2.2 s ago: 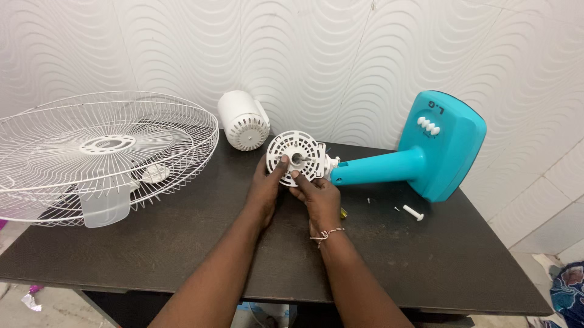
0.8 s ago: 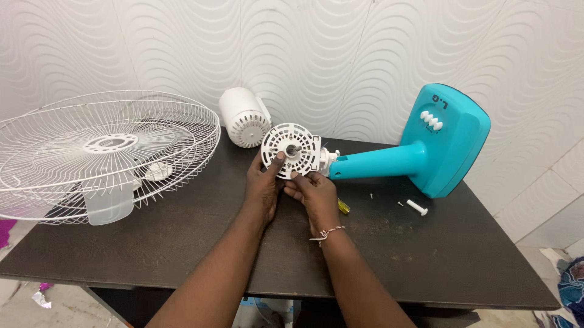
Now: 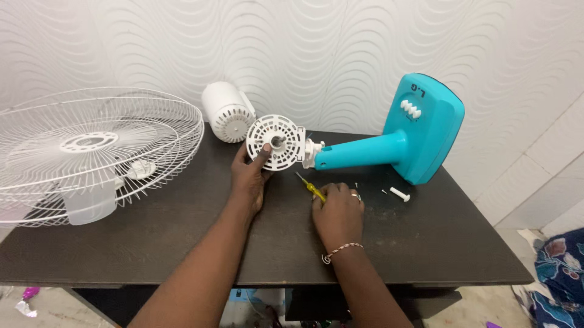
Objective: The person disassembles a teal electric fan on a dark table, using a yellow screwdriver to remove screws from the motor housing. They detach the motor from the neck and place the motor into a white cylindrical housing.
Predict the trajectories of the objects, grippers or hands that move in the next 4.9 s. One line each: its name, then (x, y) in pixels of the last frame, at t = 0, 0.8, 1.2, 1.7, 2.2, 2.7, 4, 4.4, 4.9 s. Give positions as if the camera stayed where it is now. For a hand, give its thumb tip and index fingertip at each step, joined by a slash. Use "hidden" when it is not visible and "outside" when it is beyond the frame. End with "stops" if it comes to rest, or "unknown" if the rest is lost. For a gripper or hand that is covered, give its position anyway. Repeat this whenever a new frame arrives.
yellow screwdriver: (312, 189) (316, 160) (328, 159) (309, 158) (301, 151) (296, 147) (283, 144) stops
right hand: (316, 199)/(325, 193) (300, 156)/(301, 166) (298, 159)/(304, 159) (314, 168)/(321, 164) (302, 155)/(311, 137) (296, 150)/(303, 130) (279, 146)/(278, 119) (279, 146)/(276, 123) (277, 150)/(277, 124)

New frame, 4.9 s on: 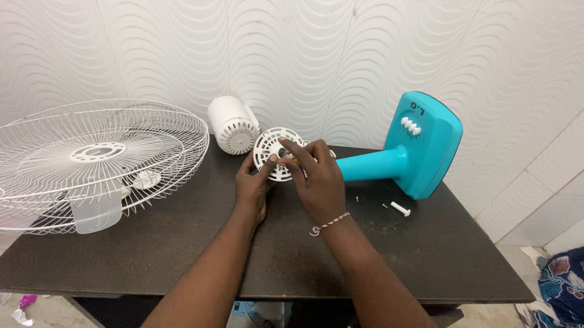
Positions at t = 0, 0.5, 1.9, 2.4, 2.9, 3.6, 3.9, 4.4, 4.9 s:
yellow screwdriver: (290, 159) (291, 161) (291, 158) (292, 159) (293, 160) hidden hidden hidden (283, 187)
left hand: (274, 157)/(263, 149) (274, 157)/(263, 149) (276, 158)/(264, 148) (275, 157)/(265, 148) (275, 158)/(264, 148) (270, 157)/(252, 147) (268, 154)/(252, 145) (268, 153)/(254, 146) (269, 151)/(270, 150)
right hand: (281, 162)/(282, 138) (286, 162)/(290, 133) (283, 160)/(286, 144) (285, 161)/(288, 149) (284, 163)/(294, 153) (295, 170)/(288, 162) (286, 172)/(287, 171) (280, 179)/(291, 190) (283, 187)/(288, 195)

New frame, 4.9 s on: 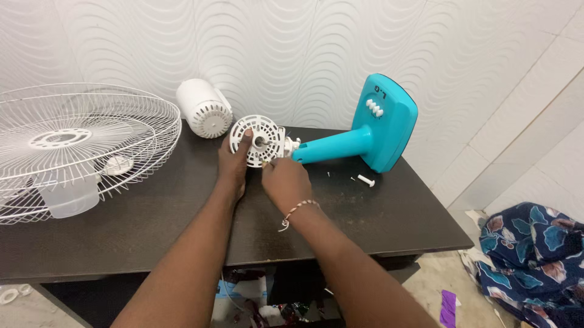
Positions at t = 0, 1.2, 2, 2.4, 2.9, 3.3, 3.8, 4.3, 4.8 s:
left hand: (251, 131)/(250, 130) (252, 131)/(247, 131) (250, 133)/(245, 129) (250, 131)/(244, 130) (251, 133)/(241, 131) (250, 133)/(241, 132) (252, 135)/(238, 134) stops
right hand: (266, 164)/(270, 172) (267, 165)/(277, 162) (268, 157)/(277, 167) (271, 169)/(273, 173) (267, 162)/(268, 172) (270, 169)/(274, 163) (265, 163)/(273, 173) (267, 170)/(283, 171) (274, 162)/(280, 171)

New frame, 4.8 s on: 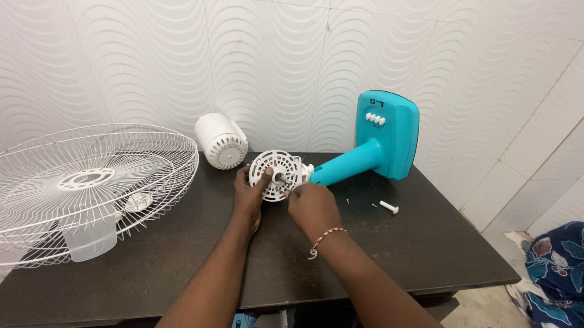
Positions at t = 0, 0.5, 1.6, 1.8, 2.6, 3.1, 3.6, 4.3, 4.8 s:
yellow screwdriver: (287, 193) (287, 199) (305, 176) (299, 176) (287, 172) (285, 167) (294, 168) (286, 165) (287, 169)
right hand: (288, 192)/(294, 201) (291, 195)/(283, 207) (296, 175)/(298, 169) (290, 173)/(292, 168) (289, 170)/(291, 181) (289, 159)/(299, 171) (293, 168)/(297, 163) (285, 171)/(295, 163) (292, 167)/(300, 176)

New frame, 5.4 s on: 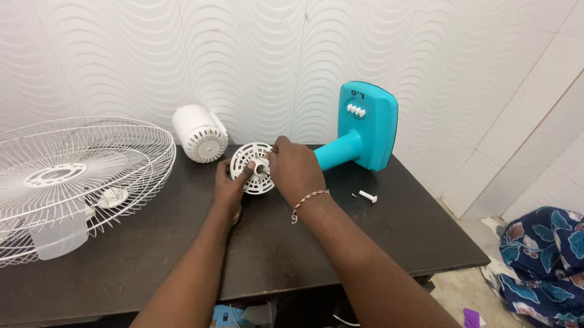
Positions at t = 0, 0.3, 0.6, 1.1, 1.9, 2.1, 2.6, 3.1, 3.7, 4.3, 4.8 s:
yellow screwdriver: (268, 159) (267, 157) (272, 160) (269, 161) (312, 204) (309, 208) (314, 201) stops
left hand: (253, 163)/(237, 158) (250, 165)/(235, 162) (251, 164)/(235, 161) (250, 165)/(235, 160) (252, 163)/(233, 160) (253, 163)/(233, 159) (250, 161)/(234, 157) (249, 161)/(235, 159) (249, 157)/(240, 155) (247, 155)/(245, 157) (236, 147)/(243, 158)
right hand: (267, 152)/(276, 151) (272, 150)/(283, 156) (273, 163)/(282, 158) (273, 152)/(284, 169) (305, 212)/(312, 202) (297, 213)/(308, 200) (327, 191)/(324, 180) (327, 194)/(326, 191) (306, 156)/(300, 156) (259, 199)/(276, 143) (255, 195)/(279, 147)

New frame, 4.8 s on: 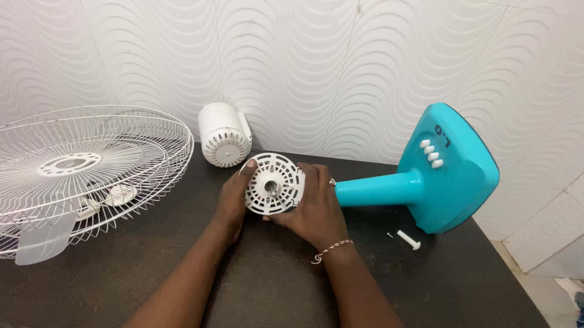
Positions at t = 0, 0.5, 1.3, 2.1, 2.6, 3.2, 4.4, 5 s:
teal fan body with white motor: (372, 190) (372, 188) (369, 186) (365, 189) (362, 194) (367, 194) (363, 195) (361, 195)
left hand: (251, 161)/(261, 171) (243, 159)/(265, 170) (241, 168)/(252, 165) (241, 159)/(276, 165) (244, 159)/(270, 161) (241, 157)/(273, 161) stops
right hand: (266, 221)/(302, 166) (266, 225)/(300, 163) (266, 223)/(299, 162) (265, 224)/(304, 162) (360, 228)/(355, 226) (258, 235)/(310, 152) (255, 217)/(265, 145) (230, 222)/(266, 142)

